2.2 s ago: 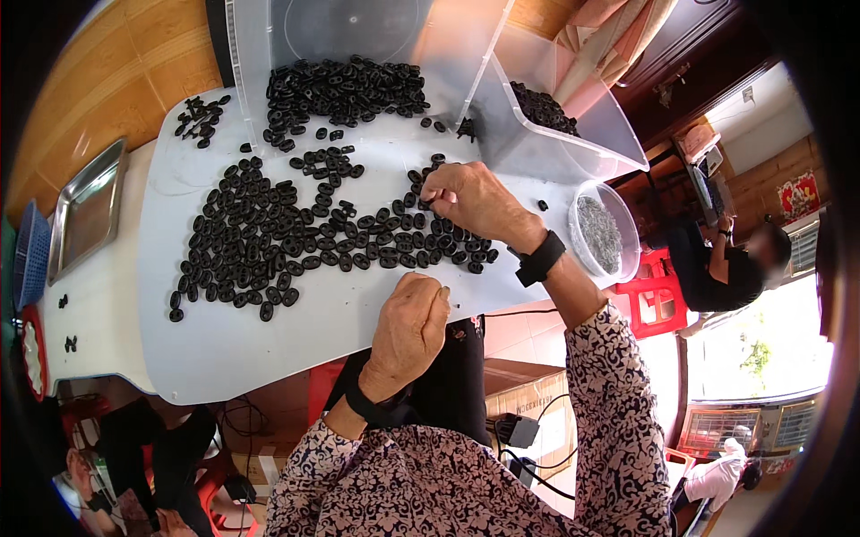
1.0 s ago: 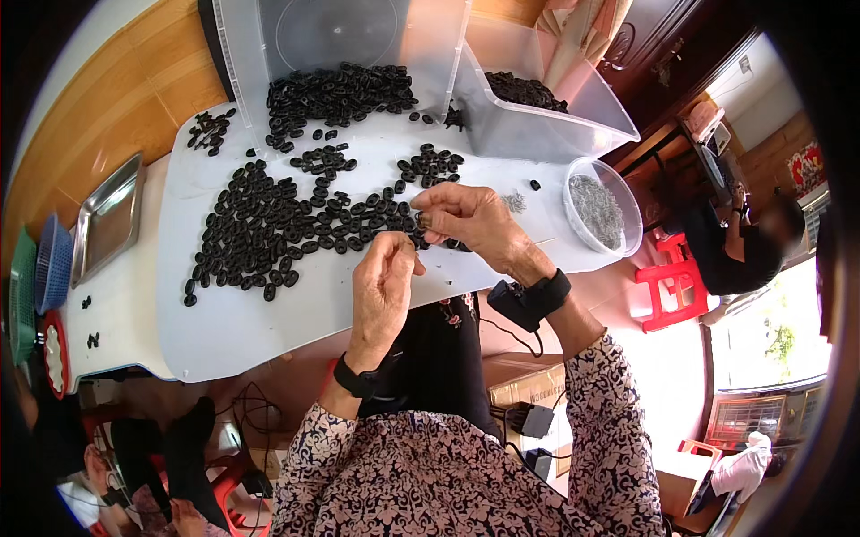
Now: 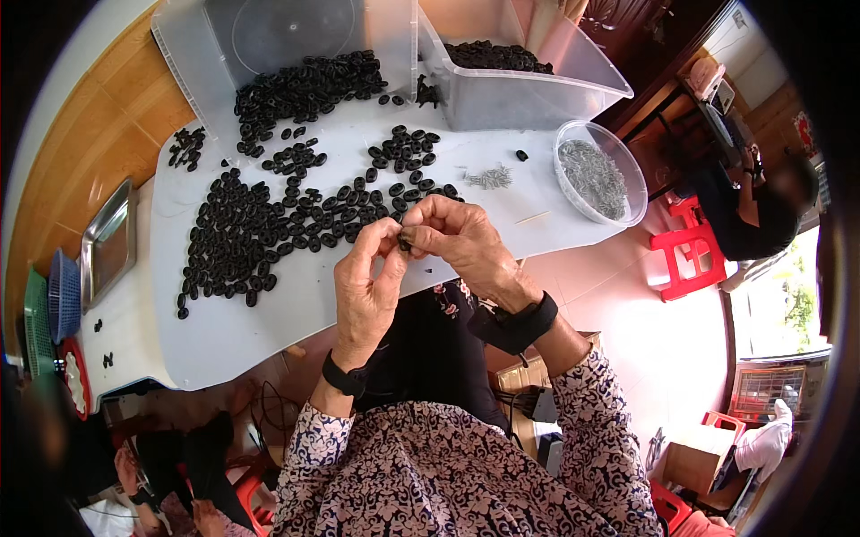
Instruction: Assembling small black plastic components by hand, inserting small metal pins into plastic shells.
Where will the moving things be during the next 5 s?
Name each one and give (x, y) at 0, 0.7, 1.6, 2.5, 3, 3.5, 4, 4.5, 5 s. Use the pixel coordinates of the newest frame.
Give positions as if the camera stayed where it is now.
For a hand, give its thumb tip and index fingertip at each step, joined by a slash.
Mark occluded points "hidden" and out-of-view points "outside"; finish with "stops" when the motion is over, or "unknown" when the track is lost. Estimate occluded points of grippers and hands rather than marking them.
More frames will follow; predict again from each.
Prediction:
left hand: (403, 249)/(398, 227) (400, 242)/(398, 229) (385, 242)/(383, 225) (396, 242)/(398, 232) (399, 243)/(405, 242) (410, 250)/(413, 246) stops
right hand: (410, 232)/(406, 226) (423, 240)/(412, 235) (410, 246)/(400, 231) (414, 242)/(409, 235) (421, 224)/(418, 221) (465, 164)/(470, 165) (471, 162)/(471, 158) (459, 167)/(456, 160) (430, 237)/(424, 229)

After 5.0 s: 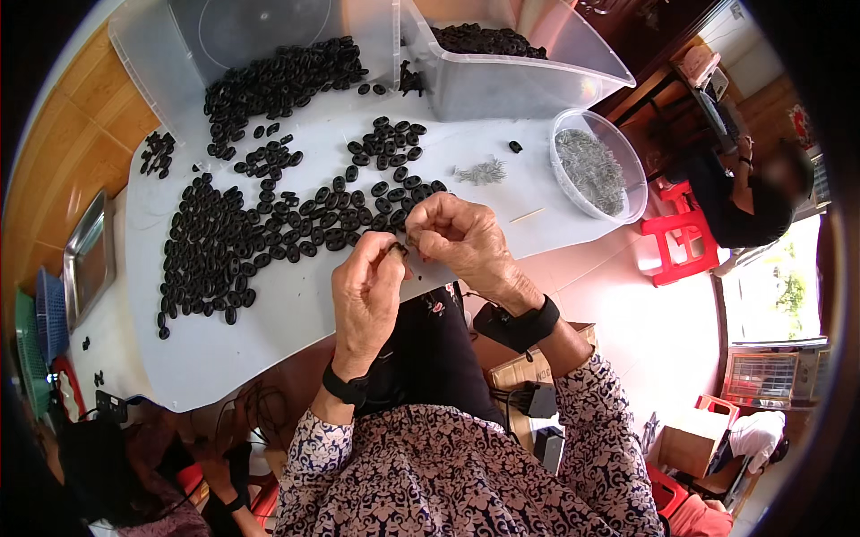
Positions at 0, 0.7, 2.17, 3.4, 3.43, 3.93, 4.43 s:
small black plastic insert: (399, 248) (403, 252) (396, 242) (398, 246) (398, 246) (390, 262) (387, 264)
small metal spring pin: (407, 238) (405, 243) hidden (397, 241) (396, 241) (388, 254) (384, 254)
black oval plastic shell: hidden hidden hidden (359, 255) (359, 255) (377, 251) (375, 241)
left hand: (396, 252)/(399, 248) (402, 256)/(403, 254) (393, 245)/(398, 246) (360, 261)/(352, 242) (361, 262)/(352, 243) (364, 249)/(377, 242) (369, 241)/(374, 250)
right hand: (417, 240)/(410, 232) (417, 244)/(410, 220) (400, 236)/(404, 242) (398, 248)/(397, 243) (399, 249)/(397, 244) (396, 260)/(394, 246) (399, 265)/(388, 231)

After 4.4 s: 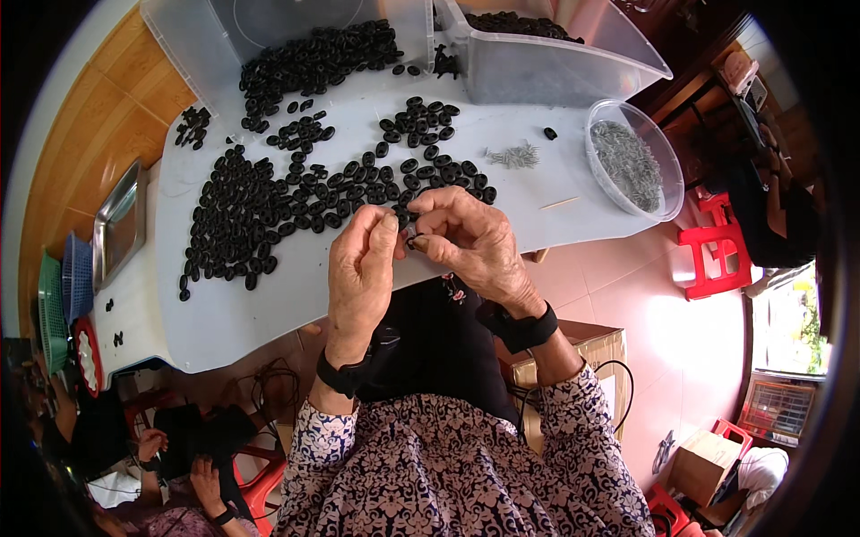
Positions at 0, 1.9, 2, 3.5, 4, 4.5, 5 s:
small black plastic insert: (413, 240) (418, 244) (419, 244) (422, 246) (424, 240) (552, 4) hidden
black oval plastic shell: (402, 216) (418, 236) (419, 236) (422, 238) (424, 235) (551, 1) hidden
left hand: (394, 215)/(401, 226) (405, 225)/(407, 236) (406, 225)/(408, 235) (407, 228)/(408, 240) (412, 225)/(410, 241) (395, 224)/(411, 238) (413, 236)/(411, 248)
right hand: (424, 242)/(415, 207) (409, 259)/(414, 225) (409, 259)/(414, 225) (411, 257)/(421, 232) (419, 251)/(422, 233) (552, 14)/(547, 4) (333, 163)/(325, 154)

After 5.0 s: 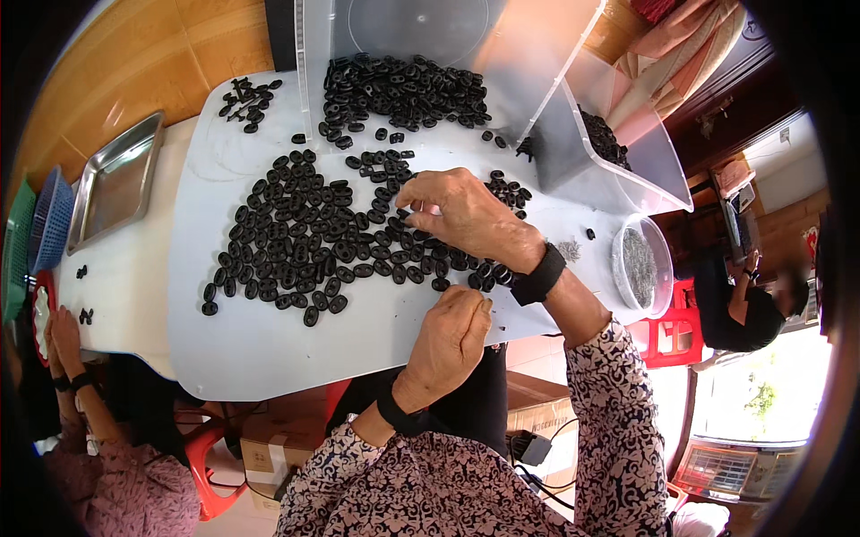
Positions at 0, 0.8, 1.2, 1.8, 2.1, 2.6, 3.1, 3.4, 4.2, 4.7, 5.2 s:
small black plastic insert: (403, 212) (467, 283) (476, 297) (485, 311) (484, 312) (484, 310) (487, 309) (491, 313) (490, 310) stops
small metal spring pin: hidden hidden hidden hidden hidden hidden (540, 271) (499, 305) (490, 304) (487, 302) hidden
left hand: (487, 306)/(478, 315) (467, 280)/(464, 283) (478, 299)/(475, 299) (481, 314)/(483, 308) stops
right hand: (416, 212)/(410, 199) (475, 281)/(468, 273) (488, 301)/(486, 298) (542, 232)/(543, 228) (555, 225)/(555, 224) (547, 277)/(545, 272) (546, 278)/(542, 272) (506, 305)/(501, 300) (500, 306)/(494, 305) (498, 298)/(494, 298) (491, 306)/(493, 307)

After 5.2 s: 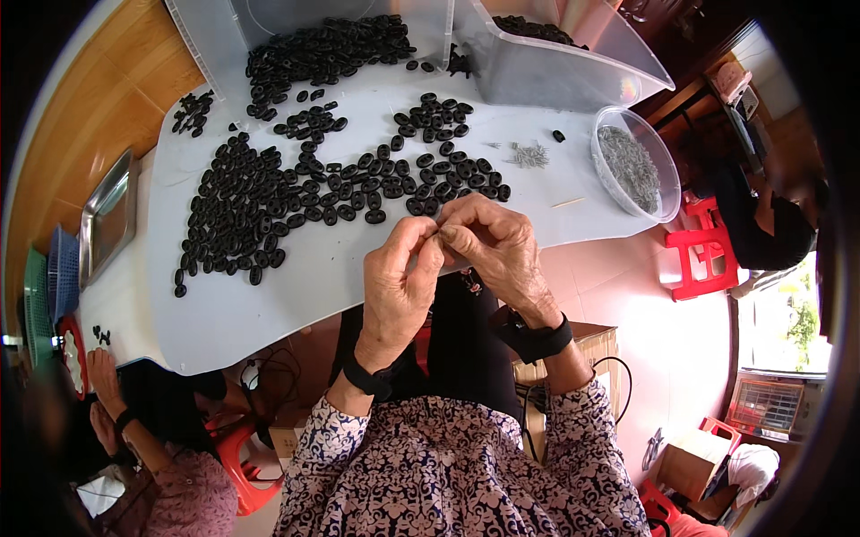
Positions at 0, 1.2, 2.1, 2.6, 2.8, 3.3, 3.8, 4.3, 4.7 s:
small metal spring pin: hidden (428, 224) (448, 221) (440, 221) (442, 220) (443, 221) hidden hidden hidden
black oval plastic shell: (375, 216) (411, 228) (439, 222) (437, 209) (442, 210) (439, 208) (449, 216) (447, 212) (443, 222)
left hand: (434, 241)/(434, 234) (403, 240)/(403, 220) (426, 222)/(435, 222) (423, 212)/(432, 217) (428, 213)/(433, 221) (427, 209)/(432, 217) (438, 218)/(434, 225) (435, 214)/(433, 226) (427, 215)/(419, 234)
right hand: (442, 231)/(448, 234) (439, 229)/(437, 220) (457, 228)/(449, 215) (449, 234)/(449, 203) (456, 231)/(450, 201) (457, 232)/(451, 202) (453, 234)/(447, 204) (460, 225)/(455, 200) (442, 242)/(440, 206)

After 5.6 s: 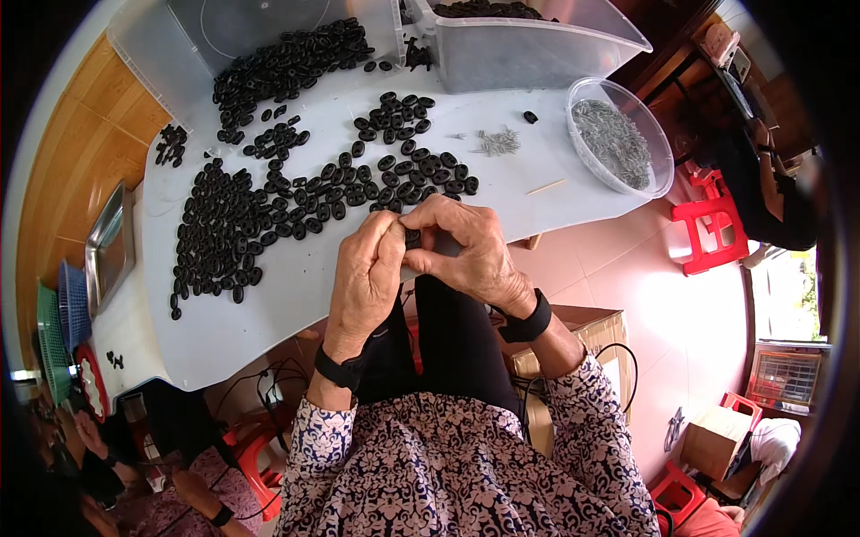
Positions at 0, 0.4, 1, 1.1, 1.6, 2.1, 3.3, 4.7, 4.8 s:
small black plastic insert: hidden hidden hidden hidden hidden hidden (342, 188) (393, 231) (395, 231)
left hand: (399, 226)/(398, 237) (401, 226)/(403, 238) (403, 222)/(404, 235) (404, 223)/(405, 237) (381, 228)/(380, 251) (389, 233)/(394, 244) (377, 224)/(380, 230) (388, 236)/(392, 236) (390, 238)/(391, 235)
right hand: (404, 259)/(411, 227) (410, 252)/(417, 232) (412, 245)/(410, 227) (415, 238)/(412, 222) (457, 66)/(459, 59) (401, 166)/(405, 157) (351, 185)/(342, 181) (468, 128)/(468, 129) (469, 130)/(468, 128)

